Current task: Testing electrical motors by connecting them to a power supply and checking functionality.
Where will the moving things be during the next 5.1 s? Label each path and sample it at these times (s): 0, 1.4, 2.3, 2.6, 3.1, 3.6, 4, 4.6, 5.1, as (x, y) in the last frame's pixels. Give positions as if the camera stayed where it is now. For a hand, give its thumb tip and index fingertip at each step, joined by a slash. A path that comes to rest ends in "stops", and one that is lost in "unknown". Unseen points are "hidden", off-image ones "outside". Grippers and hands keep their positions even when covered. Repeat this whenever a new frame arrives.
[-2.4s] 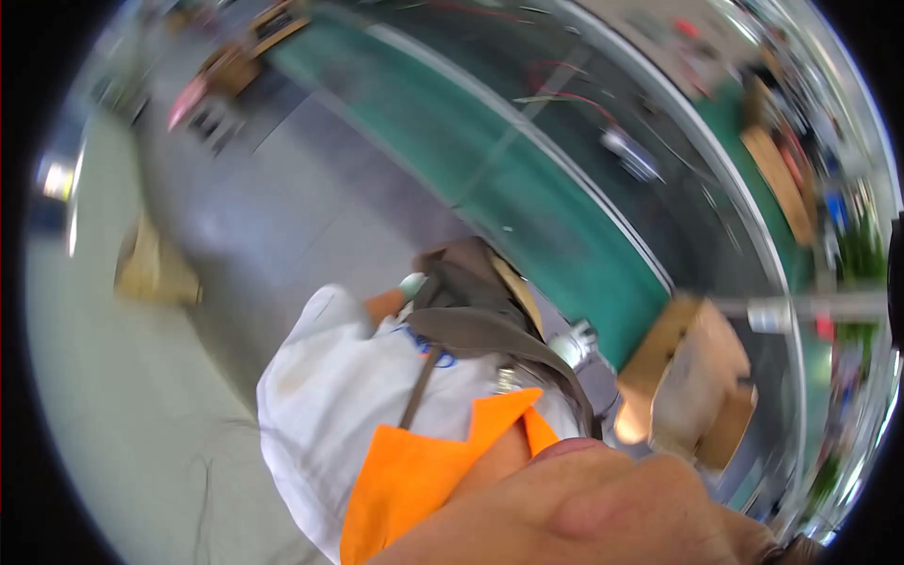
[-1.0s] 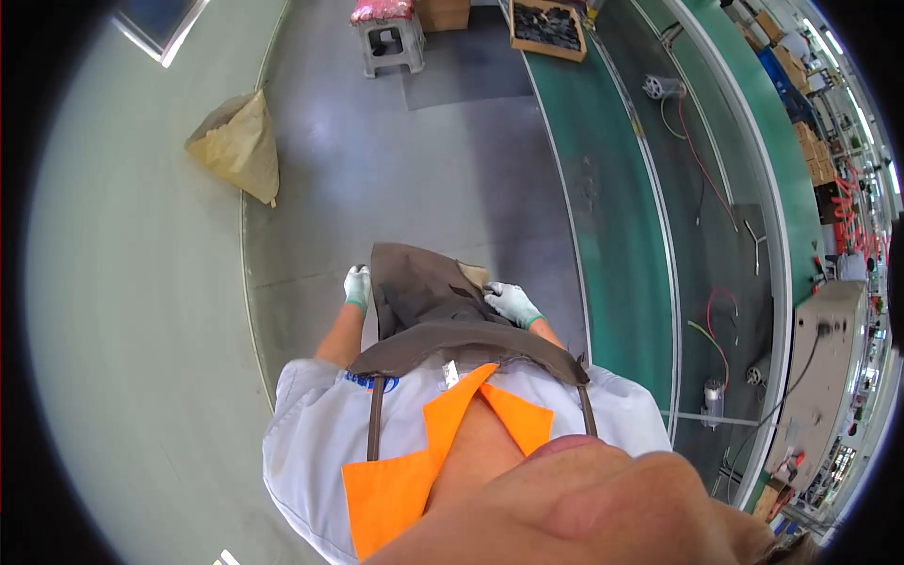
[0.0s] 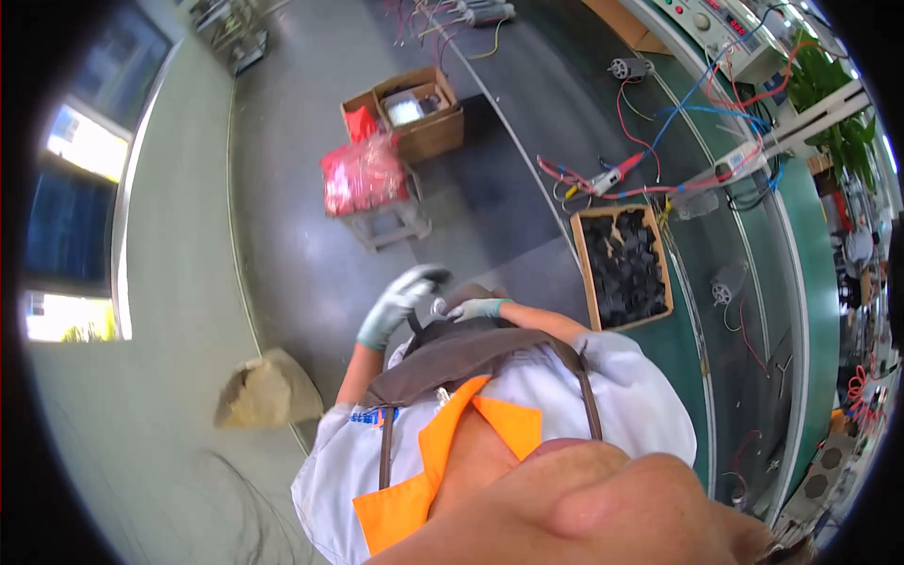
grey cylindrical motor with wires: (630, 68) hidden (532, 80) (523, 84) (522, 79) (535, 67) (528, 74) (521, 85) (522, 88)
small black plastic cover: hidden hidden hidden hidden (571, 138) (554, 105) (547, 85) stops
left hand: (430, 286)/(442, 274) (629, 90)/(626, 94) (527, 97)/(531, 64) (535, 70)/(538, 62) (548, 80)/(564, 69) (538, 94)/(544, 95) (544, 72)/(547, 76) stops
right hand: (456, 312)/(448, 308) (435, 215)/(437, 223) (631, 247)/(636, 255) (641, 256)/(649, 257) (568, 138)/(572, 140) (544, 101)/(542, 106) (550, 86)/(552, 88) (547, 78)/(552, 80) (544, 85)/(545, 87)

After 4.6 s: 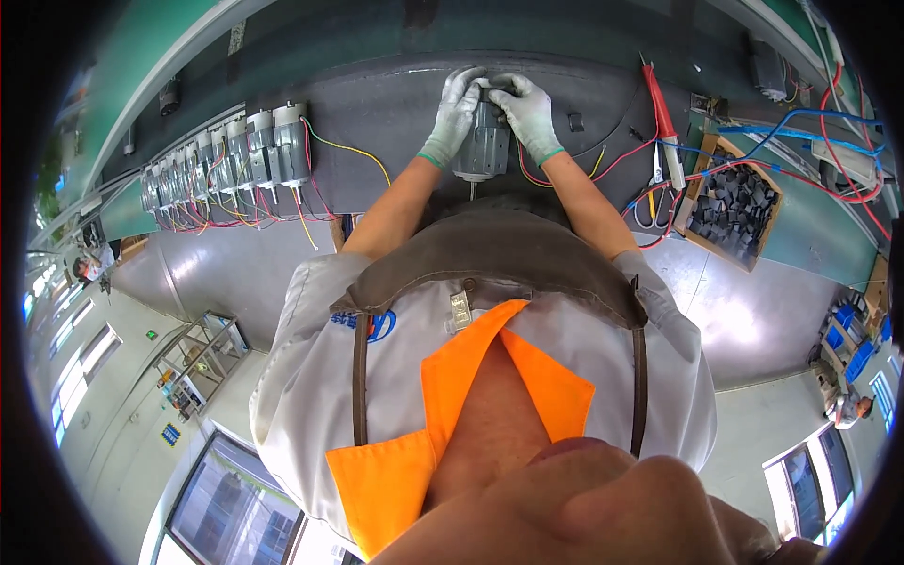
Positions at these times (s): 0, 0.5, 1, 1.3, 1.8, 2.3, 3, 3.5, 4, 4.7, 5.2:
grey cylindrical motor with wires: (484, 137) (486, 135) (486, 147) (479, 137) (418, 137) (491, 137) (483, 139) (480, 144) (477, 146) (477, 144) (470, 144)
small black plastic cover: (490, 88) (491, 85) (492, 90) (475, 75) hidden hidden hidden hidden hidden hidden hidden
small black plastic cover: (575, 121) (575, 121) (575, 121) (575, 121) (575, 121) (574, 115) (590, 113) (515, 109) (509, 95) (497, 93) (478, 77)
left hand: (474, 85)/(480, 71) (478, 86)/(484, 75) (489, 98)/(483, 75) (476, 83)/(471, 66) (422, 93)/(387, 76) (515, 115)/(488, 79) (485, 102)/(473, 80) (480, 98)/(484, 80) (487, 99)/(487, 85) (482, 94)/(481, 80) (482, 90)/(480, 70)
right hand: (492, 94)/(492, 83) (496, 100)/(485, 85) (494, 107)/(493, 78) (486, 76)/(479, 65) (489, 116)/(485, 102) (572, 123)/(576, 109) (574, 116)/(585, 108) (511, 110)/(510, 99) (504, 109)/(509, 85) (493, 107)/(495, 80) (484, 85)/(486, 71)

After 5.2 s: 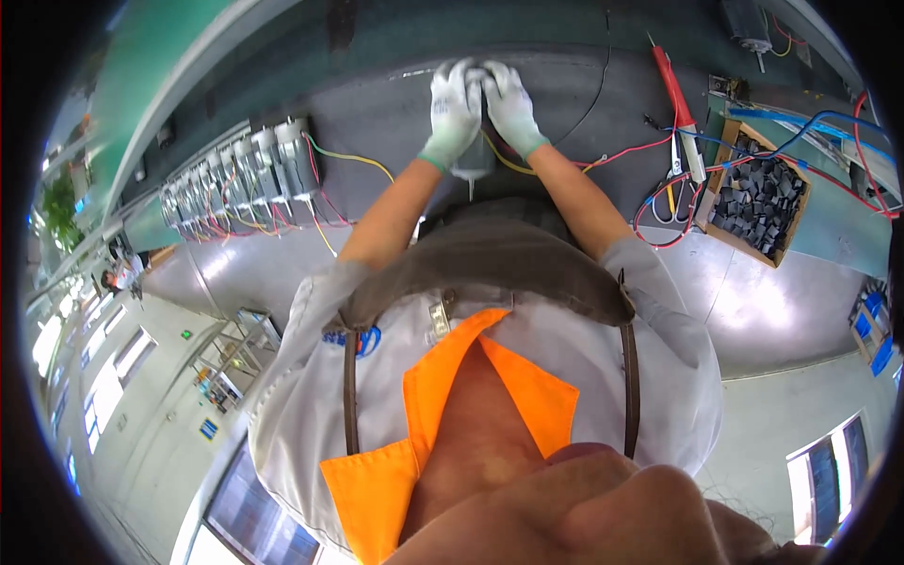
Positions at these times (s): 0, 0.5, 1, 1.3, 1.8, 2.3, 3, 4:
grey cylindrical motor with wires: (475, 144) (462, 80) outside stops
blue test lead with black clip: (660, 126) (660, 126) (660, 126) (660, 126) (500, 187) (527, 170) (490, 162) (509, 169)
small black plastic cover: (476, 73) (471, 54) hidden hidden hidden hidden hidden hidden
left hand: (482, 87)/(477, 66) (477, 129)/(453, 89) (438, 29)/(452, 25) (367, 171)/(375, 160) (421, 241)/(425, 240) (395, 202)/(416, 191) (426, 117)/(442, 109) (451, 135)/(460, 128)
right hand: (484, 81)/(485, 65) (482, 96)/(492, 73) (466, 112)/(466, 82) (691, 142)/(706, 138) (513, 157)/(503, 129) (568, 200)/(552, 173) (528, 175)/(502, 166) (559, 166)/(527, 161)

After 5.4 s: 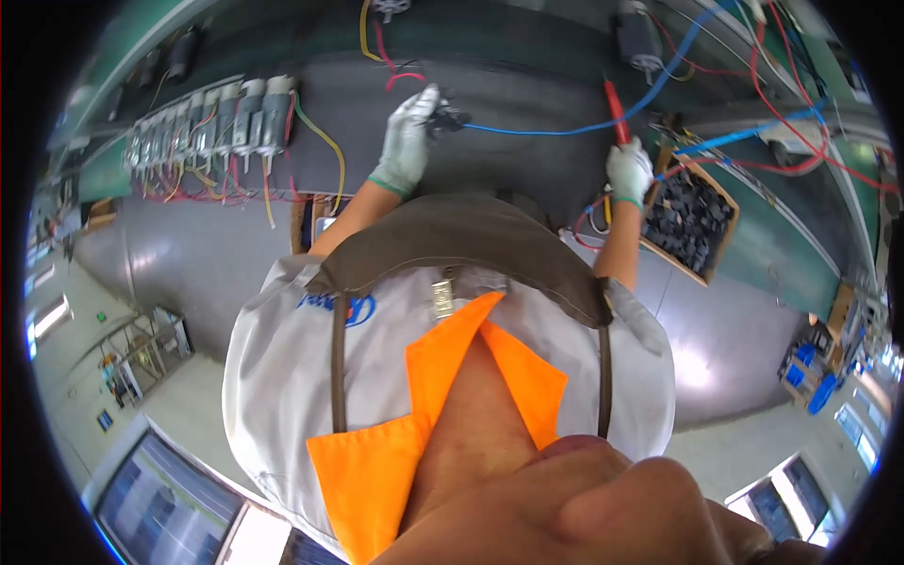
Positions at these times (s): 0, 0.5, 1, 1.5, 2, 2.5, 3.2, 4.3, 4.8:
red and white test probe: (621, 130) (476, 56) (427, 41) (600, 118) (614, 136) stops
blue test lead with black clip: (463, 126) (447, 118) (429, 118) (456, 122) (494, 125) (511, 134) (499, 105) (485, 132) (505, 145)
left hand: (432, 90)/(451, 97) (401, 85)/(420, 88) (387, 83)/(411, 83) (425, 81)/(430, 98) (457, 92)/(474, 94) (447, 118)/(451, 93) (495, 83)/(498, 77) (413, 92)/(428, 96) (442, 100)/(467, 105)
right hand: (616, 148)/(631, 141) (506, 68)/(499, 54) (432, 48)/(438, 38) (608, 154)/(613, 130) (513, 125)/(497, 106) (532, 126)/(511, 101) (519, 112)/(506, 87) (494, 124)/(484, 117) (519, 132)/(512, 124)

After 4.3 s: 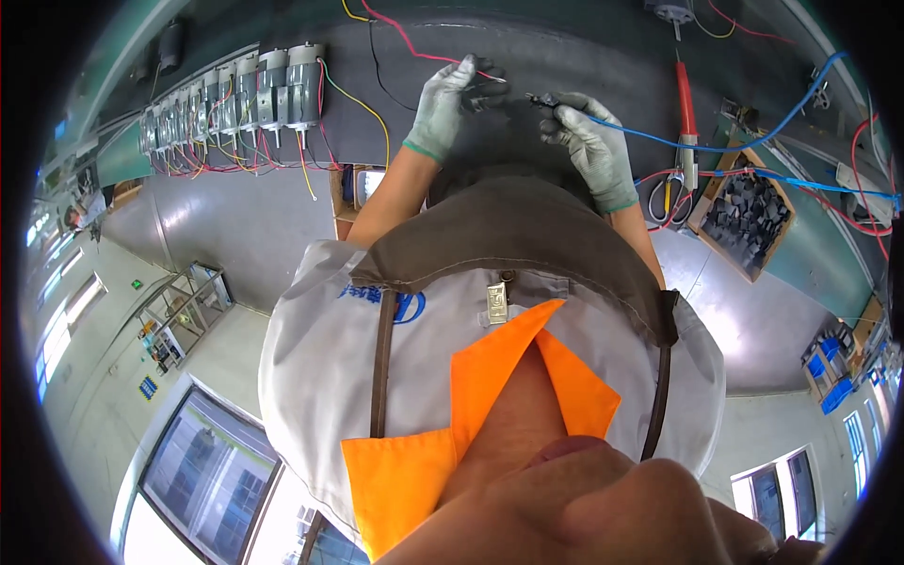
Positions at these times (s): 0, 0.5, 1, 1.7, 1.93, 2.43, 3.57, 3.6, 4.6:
grey cylindrical motor with wires: (670, 8) (670, 8) (670, 8) (670, 8) (670, 8) (670, 8) (670, 8) (670, 8) (625, 154)
blue test lead with black clip: (548, 102) (577, 125) (564, 112) (556, 108) (554, 107) (559, 106) (682, 97) stops
left hand: (468, 61)/(485, 63) (512, 87)/(539, 90) (503, 71)/(531, 83) (513, 70)/(531, 82) (512, 69)/(531, 80) (518, 70)/(544, 87) (403, 91)/(372, 75) (404, 93)/(371, 71) (556, 72)/(556, 43)
right hand: (567, 110)/(554, 98) (601, 137)/(592, 122) (588, 130)/(581, 117) (579, 127)/(575, 116) (575, 126)/(573, 115) (581, 124)/(576, 108) (615, 76)/(632, 62) (619, 55)/(650, 36) (698, 192)/(698, 189)

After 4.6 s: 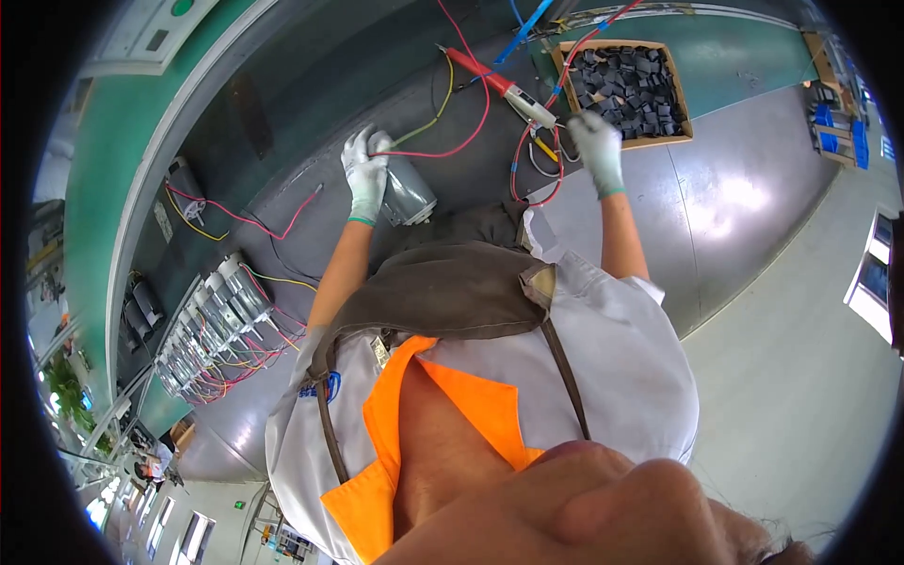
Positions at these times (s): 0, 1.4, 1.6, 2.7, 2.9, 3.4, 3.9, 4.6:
grey cylindrical motor with wires: (400, 185) (402, 179) (402, 180) (399, 179) (413, 178) (448, 163) (415, 172) (421, 174)
small black plastic cover: hidden (393, 126) (391, 129) (379, 145) hidden hidden hidden hidden
small black plastic cover: hidden hidden hidden hidden hidden (596, 106) (533, 111) (414, 132)
left hand: (388, 145)/(370, 126) (367, 133)/(371, 125) (382, 137)/(376, 128) (386, 151)/(374, 135) (401, 143)/(383, 125) (433, 124)/(441, 110) (393, 138)/(395, 127) (401, 137)/(401, 123)
right hand: (565, 123)/(567, 120) (402, 138)/(391, 116) (400, 135)/(390, 107) (390, 150)/(381, 133) (400, 132)/(397, 124) (594, 106)/(603, 101) (540, 116)/(534, 110) (419, 134)/(413, 103)

